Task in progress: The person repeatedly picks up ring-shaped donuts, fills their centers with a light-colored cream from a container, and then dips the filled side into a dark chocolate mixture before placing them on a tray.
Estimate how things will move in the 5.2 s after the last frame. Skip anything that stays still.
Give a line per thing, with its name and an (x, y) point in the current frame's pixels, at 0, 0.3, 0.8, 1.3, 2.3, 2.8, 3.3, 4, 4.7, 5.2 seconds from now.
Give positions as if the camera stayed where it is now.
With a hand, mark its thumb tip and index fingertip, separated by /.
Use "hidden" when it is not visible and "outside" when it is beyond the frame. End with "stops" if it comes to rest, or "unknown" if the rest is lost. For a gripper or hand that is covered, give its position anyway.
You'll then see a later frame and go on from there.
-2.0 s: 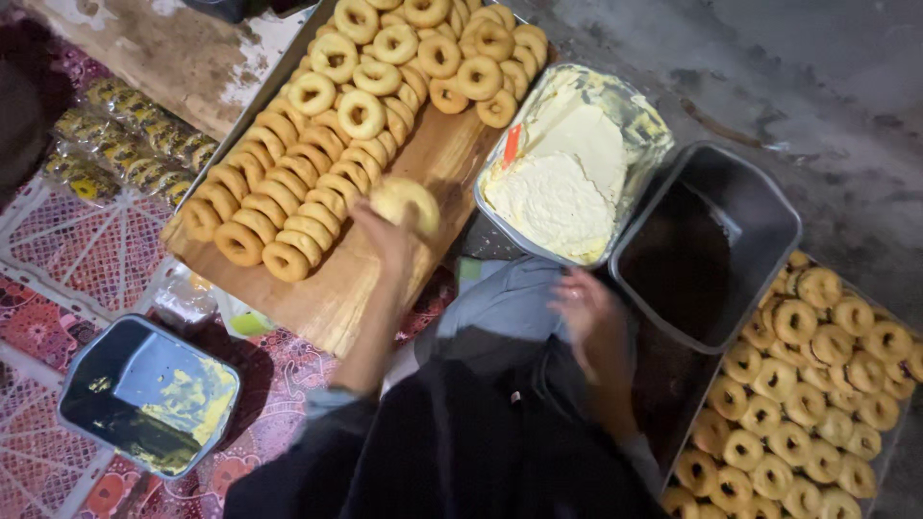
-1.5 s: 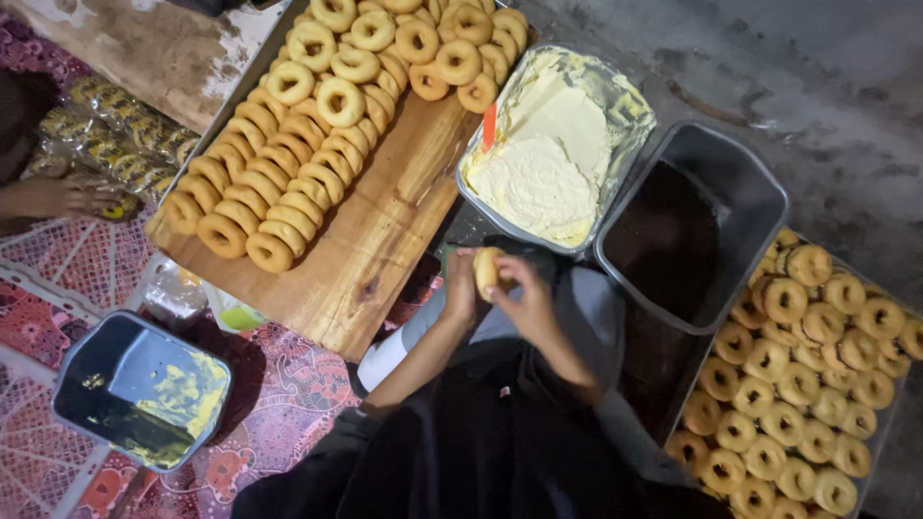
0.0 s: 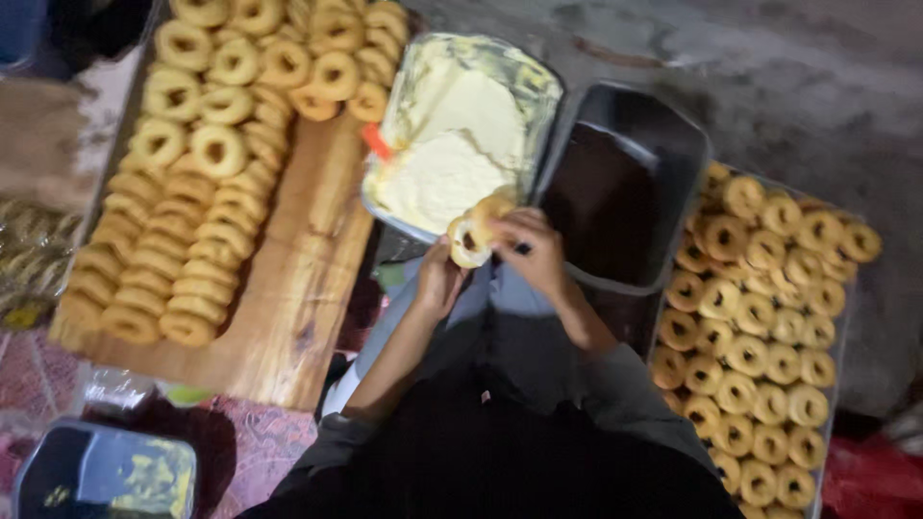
golden ring donut: (492, 218) (620, 220) (612, 209) (729, 238) (821, 282) stops
golden ring donut: (469, 242) (574, 226) (594, 218) (720, 249) hidden hidden hidden hidden hidden hidden
golden ring donut: (187, 327) (187, 327) (187, 327) (187, 327) (187, 327) (172, 321) (302, 328) (385, 334) (423, 238) (379, 224)
golden ring donut: (195, 308) (195, 308) (195, 308) (195, 308) (195, 308) (185, 304) (298, 336) (376, 342) (369, 268) (382, 257)
left hand: (445, 235)/(464, 226) (571, 223)/(568, 219) (575, 212)/(588, 212) (610, 221)/(603, 200) (314, 327)/(272, 330) (223, 306)/(162, 308) (302, 338)/(275, 330) (360, 321)/(370, 317) (358, 262)/(371, 262) (353, 254)/(379, 241)
right hand: (499, 245)/(500, 223) (615, 225)/(617, 213) (632, 225)/(646, 209) (760, 256)/(740, 247) (756, 240)/(767, 234) (465, 306)/(461, 302) (397, 390)/(459, 357) (388, 365)/(394, 342) (436, 250)/(429, 229) (403, 240)/(385, 221)

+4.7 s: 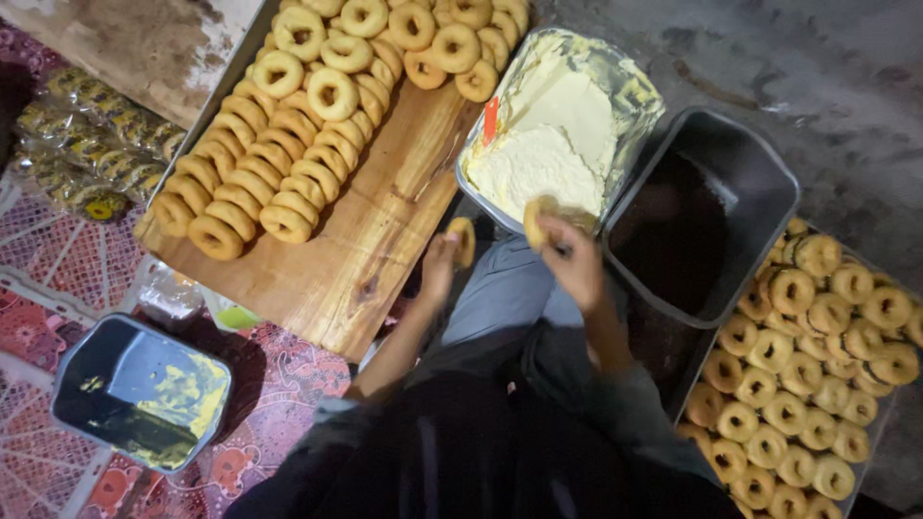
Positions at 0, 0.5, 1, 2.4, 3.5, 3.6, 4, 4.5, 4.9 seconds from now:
golden ring donut: (537, 223) (502, 201) (545, 173) (678, 236) (770, 332) stops
golden ring donut: (460, 242) (478, 235) (484, 224) (655, 245) (758, 345) (762, 347) hidden hidden hidden
golden ring donut: (286, 223) (286, 223) (286, 223) (286, 223) (286, 223) (286, 223) (286, 223) (276, 224) (348, 246)
golden ring donut: (296, 208) (296, 208) (296, 208) (296, 208) (296, 208) (296, 208) (296, 208) (285, 216) (338, 252)
left hand: (453, 234)/(461, 237) (453, 225)/(478, 218) (461, 223)/(481, 212) (645, 237)/(661, 236) (405, 276)/(401, 258) (378, 285)/(373, 269) (310, 261)/(265, 258) (301, 213)/(267, 216) (347, 246)/(317, 238)
right hand: (542, 238)/(542, 217) (514, 222)/(506, 199) (523, 207)/(519, 185) (711, 264)/(731, 244) (788, 329)/(784, 327) (790, 332)/(792, 334) (808, 285)/(793, 268) (673, 259)/(651, 226) (695, 285)/(683, 269)

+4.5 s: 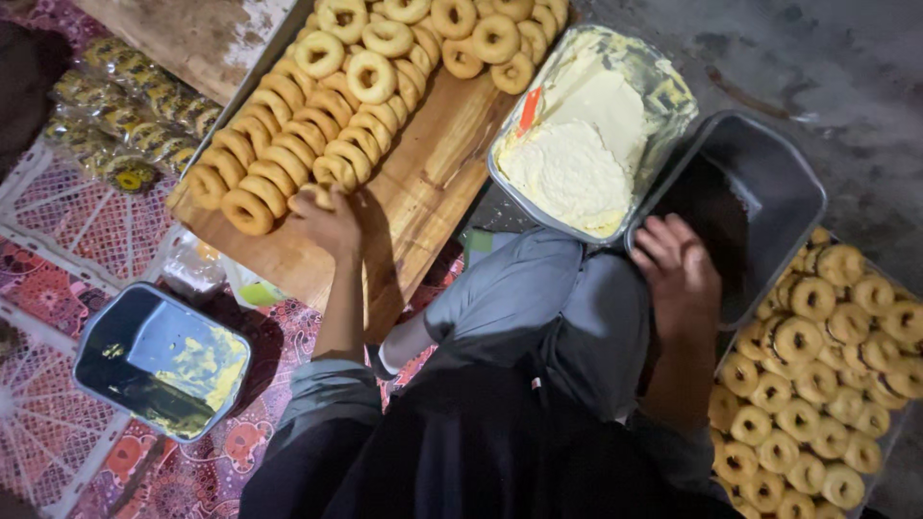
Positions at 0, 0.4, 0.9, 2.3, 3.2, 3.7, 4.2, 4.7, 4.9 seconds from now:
golden ring donut: (310, 200) (383, 226) (598, 237) (567, 170) (716, 269) (718, 247) (843, 376) (829, 367) (828, 366)
golden ring donut: (320, 193) (373, 231) (538, 269) (514, 208) (671, 236) (693, 253) (821, 385) (816, 379) hidden
left hand: (338, 191)/(305, 191) (385, 224)/(355, 215) (527, 243)/(540, 241) (487, 198)/(513, 190) (668, 237)/(672, 231) (683, 241)/(694, 246) (515, 211)/(512, 198) (340, 283)/(330, 276) (339, 210)/(291, 209)
right hand: (718, 252)/(694, 221) (733, 283)/(721, 266) (579, 246)/(595, 231) (558, 197)/(557, 175) (739, 278)/(734, 266) (743, 263)/(750, 252) (847, 388)/(845, 388) (817, 349)/(824, 361) (846, 321)/(870, 337)

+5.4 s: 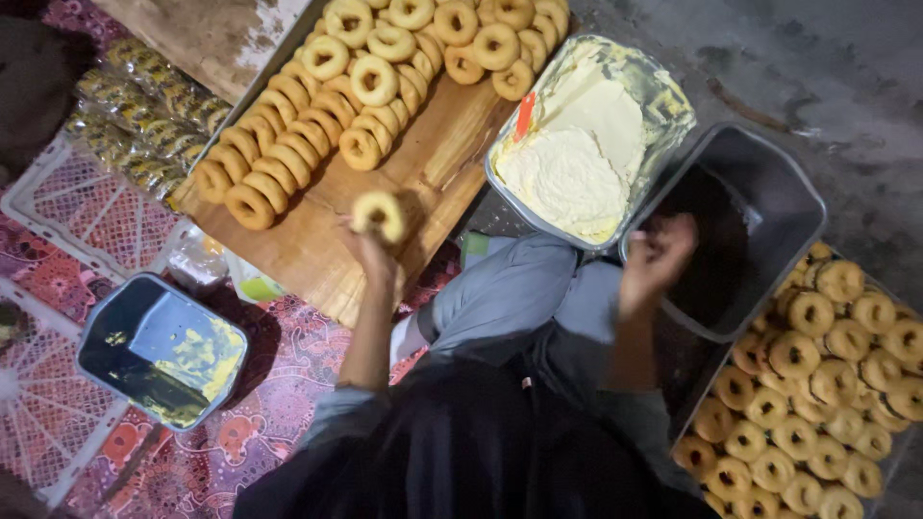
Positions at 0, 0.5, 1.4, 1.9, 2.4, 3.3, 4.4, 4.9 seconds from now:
golden ring donut: (378, 216) (542, 246) (516, 181) (542, 190) (565, 234) (729, 282) (913, 432) (891, 430)
golden ring donut: (372, 223) (494, 259) (496, 205) (508, 209) (537, 241) (690, 244) (894, 436) hidden
left hand: (378, 224)/(356, 210) (491, 254)/(481, 248) (473, 188)/(499, 184) (486, 200)/(508, 190) (519, 233)/(538, 216) (687, 245)/(685, 242) (480, 231)/(471, 210) (362, 264)/(342, 260)
right hand: (633, 238)/(673, 218) (537, 278)/(545, 259) (521, 202)/(521, 182) (539, 214)/(542, 192) (567, 268)/(573, 242) (752, 285)/(746, 276) (921, 425)/outside (884, 416)/(893, 425)

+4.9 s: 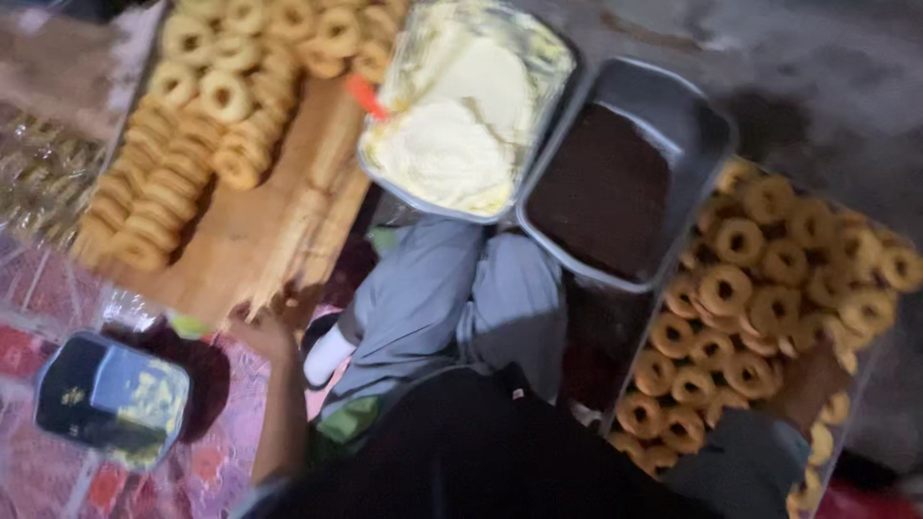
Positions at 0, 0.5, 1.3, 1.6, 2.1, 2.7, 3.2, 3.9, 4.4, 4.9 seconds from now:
golden ring donut: (822, 339) (816, 329) (807, 315) stops
golden ring donut: (235, 169) (229, 160) (335, 218) (404, 232) (425, 178) (407, 195) (609, 219) (596, 207) (871, 363) (843, 350)
golden ring donut: (245, 153) (245, 153) (322, 228) (391, 262) (384, 236) (399, 221) (537, 217) (583, 215) (860, 370) (835, 360)
left hand: (262, 299)/(241, 300) (267, 160)/(227, 156) (323, 224)/(301, 218) (371, 247)/(367, 243) (353, 222)/(383, 216) (372, 216)/(394, 206) (526, 207)/(531, 205) (571, 200)/(590, 198) (513, 212)/(515, 192) (365, 248)/(356, 232)
right hand: (813, 327)/(824, 333) (694, 230)/(695, 231) (404, 251)/(405, 238) (400, 256)/(401, 225) (408, 199)/(402, 177) (403, 226)/(391, 206) (606, 218)/(612, 213) (630, 211)/(643, 195) (878, 372)/(882, 360) (861, 347)/(850, 362)

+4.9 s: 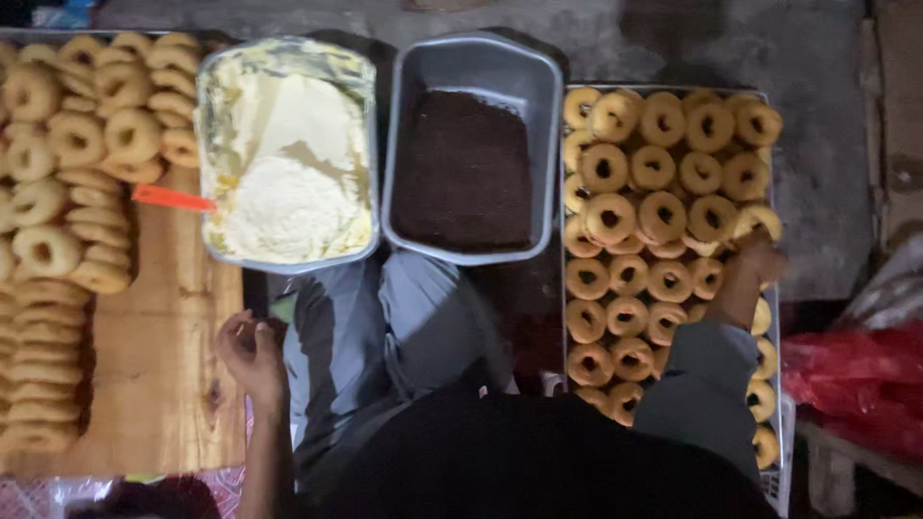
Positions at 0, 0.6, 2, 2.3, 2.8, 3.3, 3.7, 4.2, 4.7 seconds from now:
golden ring donut: (756, 226) (738, 219) stops
golden ring donut: (46, 249) (46, 249) (46, 249) (32, 244) (293, 284) (261, 226) (240, 242) (292, 244) (506, 201)
golden ring donut: outside outside outside (22, 249) (282, 325) (259, 305) (259, 281) (299, 281) (443, 189)
left hand: (265, 327)/(248, 316) (259, 378)/(248, 369) (13, 245)/outside (26, 242)/outside (275, 302)/(274, 300) (229, 302)/(260, 285) (228, 286)/(259, 264) (272, 275)/(300, 260) (442, 188)/(440, 180)
right hand: (765, 219)/(763, 236) (481, 213)/(483, 213) (476, 228)/(475, 227) (478, 236)/(475, 231) (299, 289)/(291, 270) (271, 254)/(261, 236) (265, 259)/(248, 246) (307, 276)/(293, 259) (508, 200)/(513, 189)

